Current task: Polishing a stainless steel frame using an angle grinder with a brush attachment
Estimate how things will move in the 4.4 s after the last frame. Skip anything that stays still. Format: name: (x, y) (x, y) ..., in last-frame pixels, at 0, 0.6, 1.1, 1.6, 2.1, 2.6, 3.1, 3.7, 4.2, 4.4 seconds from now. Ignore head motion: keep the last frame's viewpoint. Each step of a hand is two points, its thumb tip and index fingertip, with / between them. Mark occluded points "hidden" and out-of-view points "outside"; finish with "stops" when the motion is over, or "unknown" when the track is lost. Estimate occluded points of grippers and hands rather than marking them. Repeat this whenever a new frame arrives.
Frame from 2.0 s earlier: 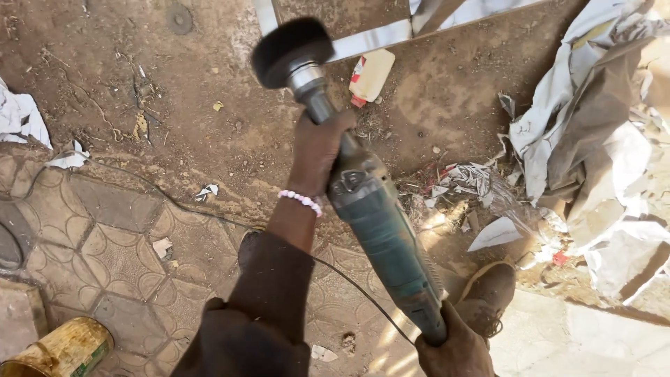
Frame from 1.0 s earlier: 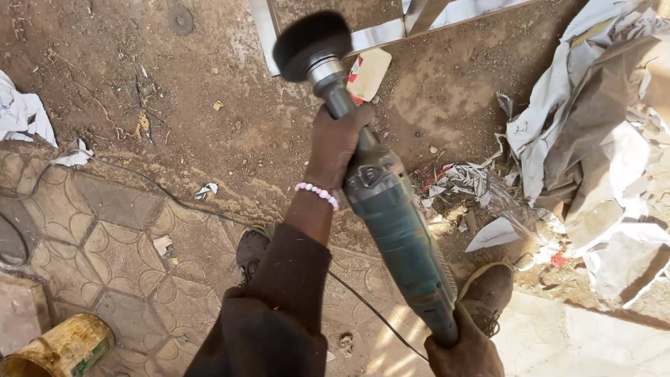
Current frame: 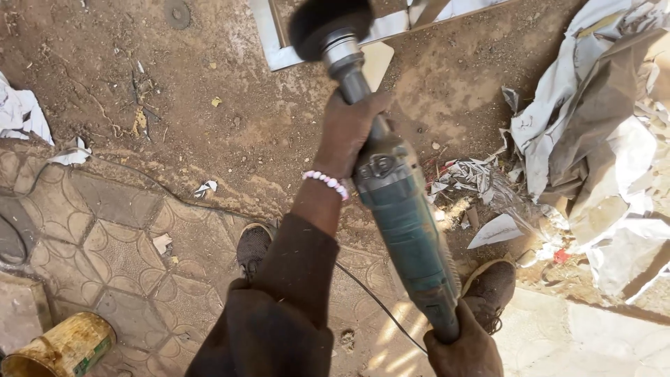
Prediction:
teal grinder with black brush wheel: (388, 180) (420, 172) (355, 183) (335, 188) (336, 190) (339, 187) (348, 184) (383, 187) (381, 191) (312, 244)
left hand: (393, 100)/(378, 93) (424, 86)/(404, 85) (353, 112)/(341, 103) (324, 115)/(313, 109) (325, 113)/(309, 110) (328, 112)/(313, 110) (339, 107)/(327, 103) (384, 112)/(372, 105) (385, 118)/(373, 117) (291, 176)/(279, 177)
right hand: (428, 338)/(437, 312) (434, 337)/(442, 316) (415, 333)/(424, 316) (398, 334)/(408, 316) (397, 338)/(408, 317) (398, 339)/(409, 315) (397, 341)/(409, 314) (407, 350)/(418, 315) (412, 355)/(422, 316) (400, 375)/(418, 342)

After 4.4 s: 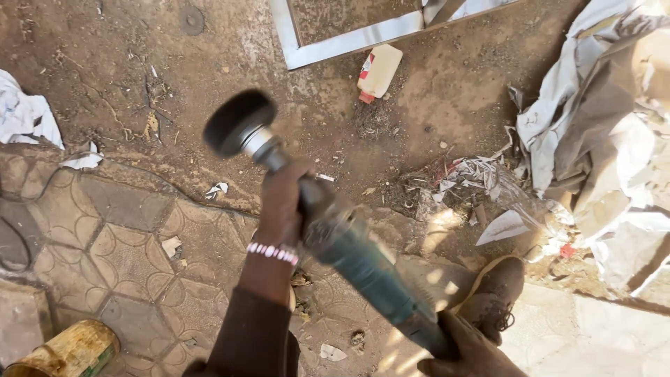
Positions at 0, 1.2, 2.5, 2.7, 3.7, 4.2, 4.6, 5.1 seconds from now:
teal grinder with black brush wheel: (335, 236) (267, 277) (246, 302) (251, 296) (264, 284) (259, 276) (258, 268) (265, 280)
small green polishing compound piece: hidden (256, 194) (295, 59) (380, 25) (276, 64) (260, 88) (246, 108) hidden
left hand: (317, 168)/(306, 169) (256, 212)/(252, 195) (228, 234)/(220, 196) (231, 232)/(222, 200) (244, 219)/(238, 201) (238, 205)/(232, 185) (225, 191)/(224, 169) (234, 201)/(238, 202)
right hand: (423, 363)/(437, 332) (260, 195)/(259, 184) (313, 60)/(309, 59) (367, 36)/(363, 34) (279, 84)/(275, 76) (310, 92)/(310, 87) (227, 139)/(231, 136) (250, 219)/(236, 211)

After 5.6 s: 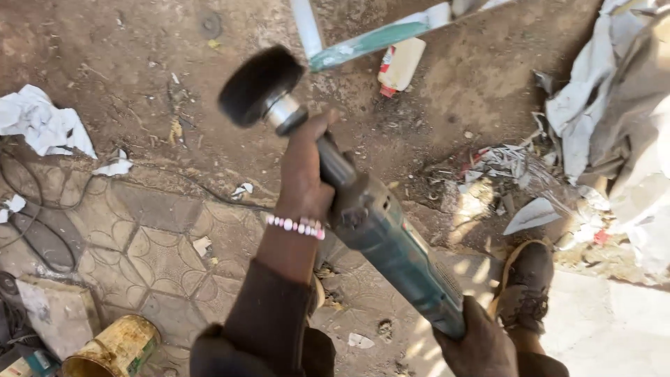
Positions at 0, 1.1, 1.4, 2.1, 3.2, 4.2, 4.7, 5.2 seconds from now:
teal grinder with black brush wheel: (366, 215) (368, 183) (389, 185) (384, 190) (386, 184) (374, 182) (468, 163) (453, 176)
left hand: (338, 114)/(330, 128) (373, 108)/(355, 103) (389, 107)/(375, 107) (384, 122)/(368, 115) (388, 111)/(374, 107) (371, 113)/(357, 109) (470, 88)/(451, 77) (447, 93)/(433, 96)
right hand: (436, 329)/(461, 321) (429, 311)/(443, 305) (444, 310)/(461, 304) (434, 313)/(450, 307) (432, 302)/(453, 299) (442, 306)/(456, 300) (501, 305)/(519, 292) (503, 298)/(523, 287)

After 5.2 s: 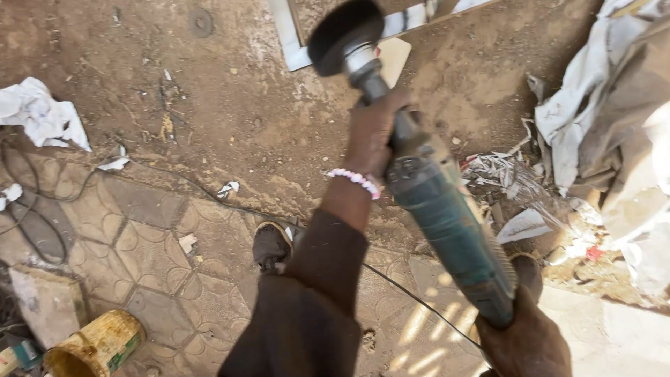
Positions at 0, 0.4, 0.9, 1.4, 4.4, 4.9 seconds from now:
teal grinder with black brush wheel: (424, 178) (446, 178) (366, 192) (412, 172) (533, 123) (476, 128)
left hand: (415, 92)/(403, 95) (442, 94)/(432, 95) (357, 117)/(343, 111) (401, 94)/(393, 90) (497, 45)/(486, 59) (476, 63)/(465, 65)
right hand: (473, 309)/(496, 299) (496, 320)/(521, 311) (434, 318)/(446, 310) (449, 308)/(473, 304) unknown

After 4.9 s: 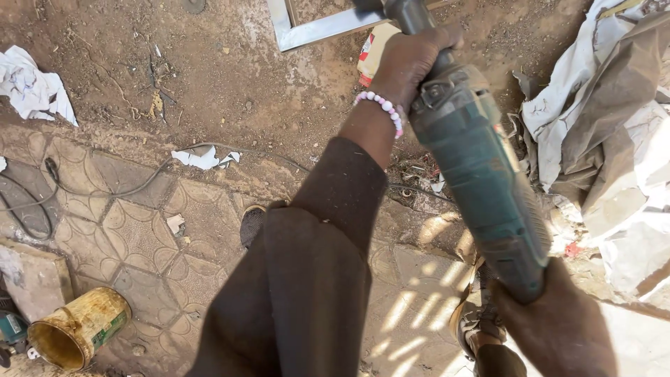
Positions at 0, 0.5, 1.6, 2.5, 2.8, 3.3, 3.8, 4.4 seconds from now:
teal grinder with black brush wheel: (456, 113) (435, 141) (493, 254) (660, 119) outside (595, 110) (639, 117) (549, 117)
left hand: (460, 46)/(450, 48) (444, 66)/(428, 70) (483, 174)/(451, 158) outside/(647, 31) outside (644, 21)/(611, 14) outside/(664, 12) (570, 43)/(544, 36)
right hand: (503, 273)/(546, 265) (471, 296)/(499, 282) (584, 376)/(593, 366) (632, 283)/(643, 272) (649, 269)/(660, 265) (605, 249)/(622, 234) (612, 250)/(635, 243) (577, 228)/(591, 216)

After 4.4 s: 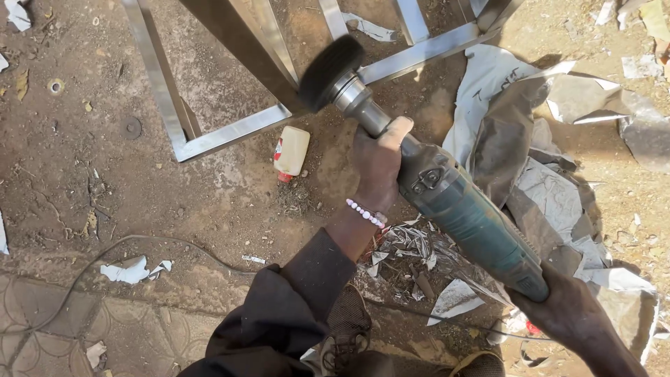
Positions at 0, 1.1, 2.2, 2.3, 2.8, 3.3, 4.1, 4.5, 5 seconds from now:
teal grinder with black brush wheel: (434, 185) (512, 162) (508, 173) (495, 178) (484, 186) (472, 189) (433, 185) (429, 184) (407, 185)
left hand: (408, 121)/(393, 119) (509, 82)/(482, 73) (518, 95)/(495, 81) (504, 98)/(477, 80) (474, 88)/(460, 94) (457, 93)/(454, 100) (421, 97)/(407, 101) (421, 96)/(408, 101) (391, 101)/(380, 104)
right hand: (512, 295)/(524, 279) (527, 289)/(545, 288) (528, 300)/(542, 293) (520, 305)/(533, 297) (514, 317)/(519, 307) (510, 306)/(523, 299) (468, 306)/(481, 308) (466, 305)/(476, 299) (456, 302)/(466, 295)

